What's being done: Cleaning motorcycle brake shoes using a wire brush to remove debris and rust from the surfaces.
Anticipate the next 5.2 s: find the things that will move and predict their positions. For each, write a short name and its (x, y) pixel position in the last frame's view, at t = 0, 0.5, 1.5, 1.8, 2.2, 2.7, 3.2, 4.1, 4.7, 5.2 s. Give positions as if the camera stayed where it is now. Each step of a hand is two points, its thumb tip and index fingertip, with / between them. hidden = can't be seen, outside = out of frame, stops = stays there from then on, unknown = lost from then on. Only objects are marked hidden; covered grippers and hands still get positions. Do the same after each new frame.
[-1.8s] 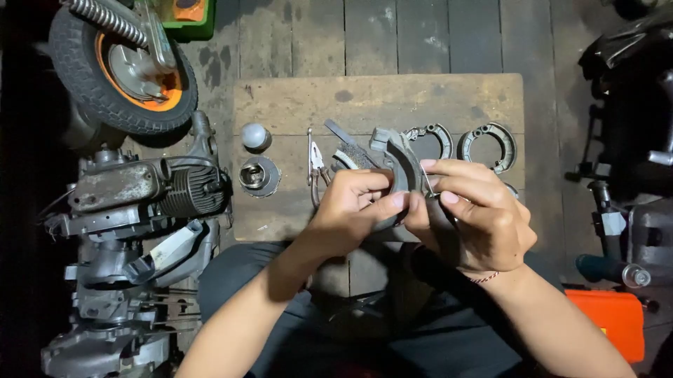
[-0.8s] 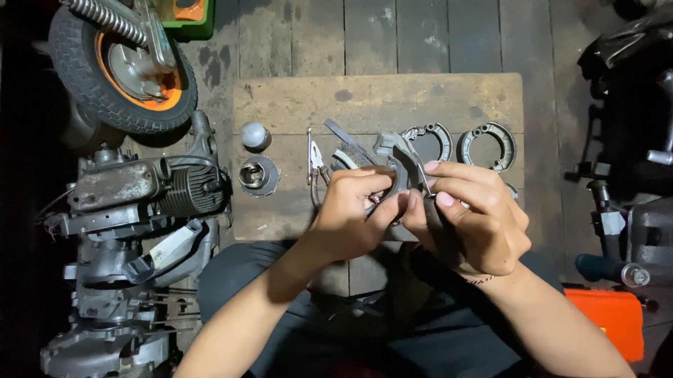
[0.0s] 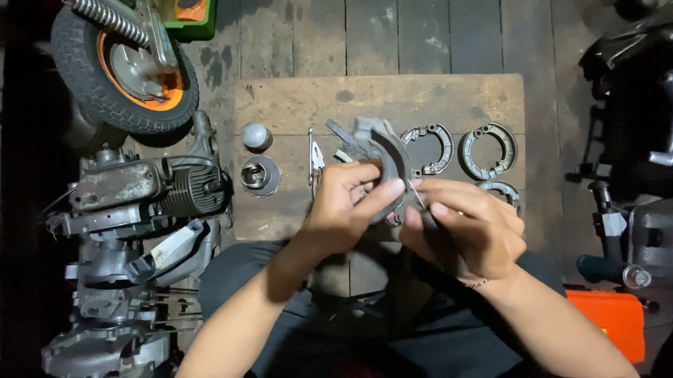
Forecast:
single grey brake shoe: (391, 160) (381, 153) (375, 147) (374, 147) (373, 147) (371, 146) (374, 150) (331, 123) (349, 105) (340, 108)
wire brush with red handle: (349, 161) (349, 161) (349, 161) (349, 161) (349, 161) (349, 161) (349, 161) (349, 161) (349, 161) (376, 178)
small scraper with brown handle: (433, 227) (445, 211) (447, 176) (446, 174) (445, 173) (442, 174) (441, 173) hidden hidden hidden
left hand: (400, 185)/(380, 209) (399, 174)/(399, 202) (368, 145)/(402, 160) (363, 143)/(400, 166) (355, 136)/(396, 169) (368, 160)/(391, 174) (368, 185)/(394, 186) (330, 153)/(363, 138) (343, 137)/(383, 109) (310, 83)/(375, 112)
right hand: (406, 201)/(431, 206) (415, 192)/(441, 186) (435, 158)/(442, 153) (436, 155)/(442, 150) (432, 156)/(437, 149) (429, 156)/(433, 148) (428, 155)/(430, 147) (368, 193)/(371, 170) (316, 190)/(323, 180) (375, 170)/(389, 158)

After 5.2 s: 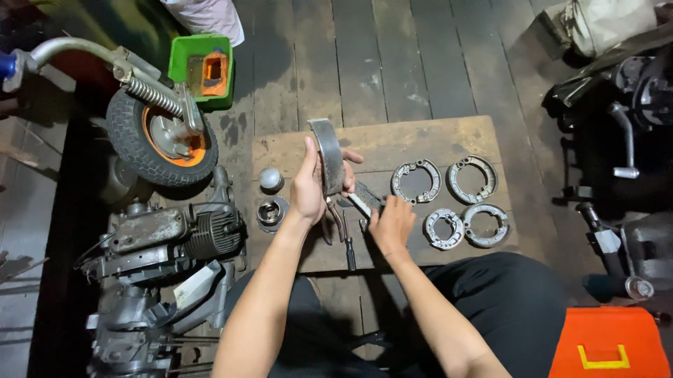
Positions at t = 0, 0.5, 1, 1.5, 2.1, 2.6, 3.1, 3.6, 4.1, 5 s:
single grey brake shoe: (330, 155) (330, 152) (334, 155) (332, 154) (322, 158) (310, 159) (319, 160) (324, 157) (318, 151) (298, 151)
wire brush with red handle: (364, 208) (365, 208) (364, 206) (380, 179) (420, 122) (421, 125) (414, 127) (380, 155) (352, 171) (339, 191)
left hand: (305, 138)/(359, 157) (310, 135)/(354, 145) (319, 139)/(351, 166) (325, 142)/(339, 158) (316, 147)/(326, 158) (303, 150)/(315, 164) (311, 153)/(327, 168) (311, 151)/(329, 162) (315, 162)/(333, 156) (284, 153)/(303, 151)
right hand: (374, 213)/(385, 201) (369, 217)/(393, 216) (369, 222)/(386, 224) (384, 191)/(389, 208) (433, 134)/(419, 170) (429, 147)/(418, 177) (426, 157)/(411, 185) (405, 183)/(394, 212) (379, 197)/(388, 234) (370, 216)/(388, 232)

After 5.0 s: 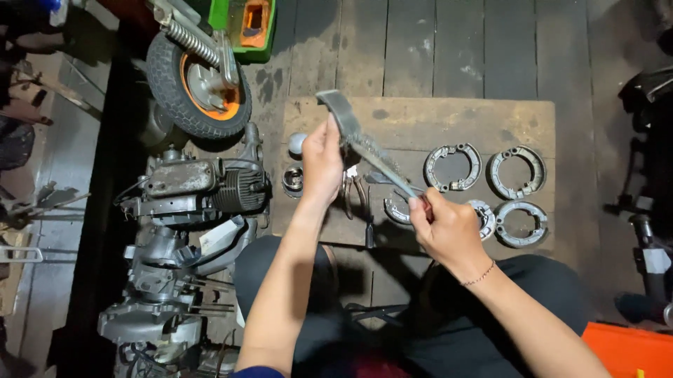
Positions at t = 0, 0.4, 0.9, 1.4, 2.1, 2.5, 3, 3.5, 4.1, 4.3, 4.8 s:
single grey brake shoe: (345, 120) (361, 133) (364, 138) (360, 125) (383, 143) (398, 152) (380, 145) (395, 161) (394, 153) (368, 131) (388, 146)
wire brush with red handle: (387, 171) (459, 145) (421, 155) (400, 166) (421, 156) (439, 147) (416, 160) (473, 127) (433, 152) (404, 167) (427, 154)
left hand: (330, 120)/(350, 120) (353, 132)/(368, 130) (352, 129)/(367, 127) (353, 125)/(363, 145) (385, 152)/(392, 170) (399, 159)/(400, 177) (380, 152)/(388, 172) (387, 152)/(396, 168) (392, 161)/(398, 180) (371, 144)/(379, 161) (387, 155)/(391, 174)
right hand: (412, 200)/(427, 219) (480, 174)/(455, 182) (433, 190)/(434, 207) (409, 203)/(412, 222) (425, 192)/(424, 211) (438, 186)/(433, 208) (418, 195)/(415, 215) (473, 167)/(452, 186) (431, 190)/(425, 208) (407, 200)/(402, 215) (424, 189)/(418, 207)

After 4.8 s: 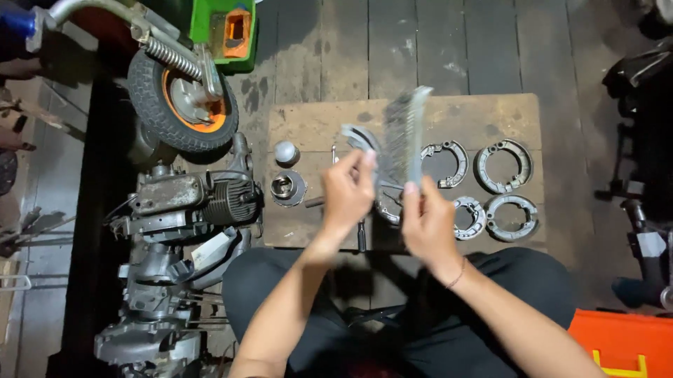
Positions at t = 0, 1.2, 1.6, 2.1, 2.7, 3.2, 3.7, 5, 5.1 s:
single grey brake shoe: (369, 145) (370, 155) (356, 145) (372, 171) (348, 159) (336, 139) (395, 179) (371, 159) (370, 159)
wire brush with red handle: (409, 149) (407, 158) (394, 167) (444, 131) (440, 133) (377, 173) (450, 122) (442, 133) (442, 133)
left hand: (369, 154)/(375, 172) (367, 158)/(373, 181) (355, 149)/(365, 171) (363, 159)/(376, 171) (342, 145)/(354, 164) (344, 156)/(353, 147) (387, 179)/(386, 201) (357, 155)/(387, 172) (354, 155)/(385, 171)
right hand: (409, 185)/(405, 203) (408, 193)/(400, 212) (397, 201)/(391, 219) (440, 168)/(422, 187) (440, 172)/(421, 189) (390, 201)/(395, 220) (445, 164)/(440, 187) (442, 172)/(425, 189) (442, 173)/(425, 190)

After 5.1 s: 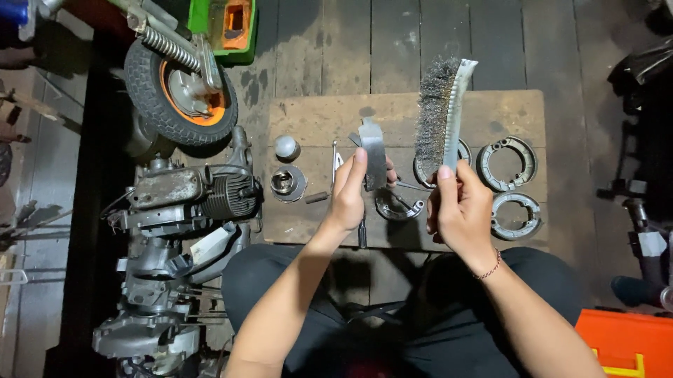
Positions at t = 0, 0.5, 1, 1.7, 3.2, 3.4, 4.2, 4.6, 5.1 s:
single grey brake shoe: (373, 153) (366, 157) (369, 163) (376, 170) (360, 138) (358, 138) (357, 142) (361, 140) (364, 130)
left hand: (356, 149)/(388, 166) (385, 166)/(385, 154) (400, 172)/(390, 152) (406, 173)/(390, 151) (361, 139)/(364, 129) (359, 141)/(358, 140) (343, 137)/(361, 130) (350, 151)/(368, 129) (374, 158)/(370, 124)

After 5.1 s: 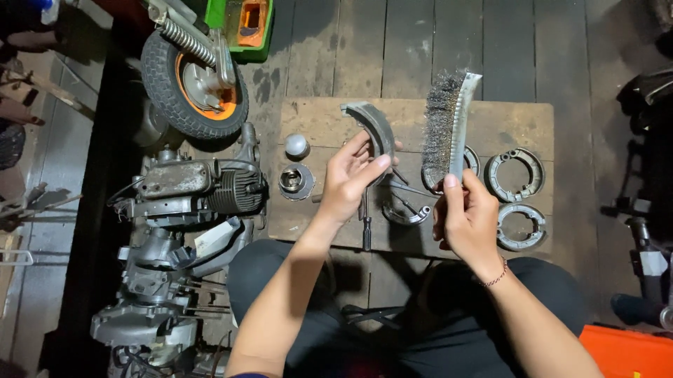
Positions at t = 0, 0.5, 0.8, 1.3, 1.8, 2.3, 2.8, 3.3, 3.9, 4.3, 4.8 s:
single grey brake shoe: (379, 132) (375, 131) (378, 131) (377, 144) (358, 146) (349, 151) (352, 152) (356, 154) (358, 149) stops
left hand: (388, 161)/(384, 128) (399, 155)/(380, 129) (402, 157)/(386, 134) (366, 141)/(381, 149) (343, 132)/(384, 145) (324, 127)/(378, 143) (331, 126)/(383, 144) (336, 126)/(376, 132) stops

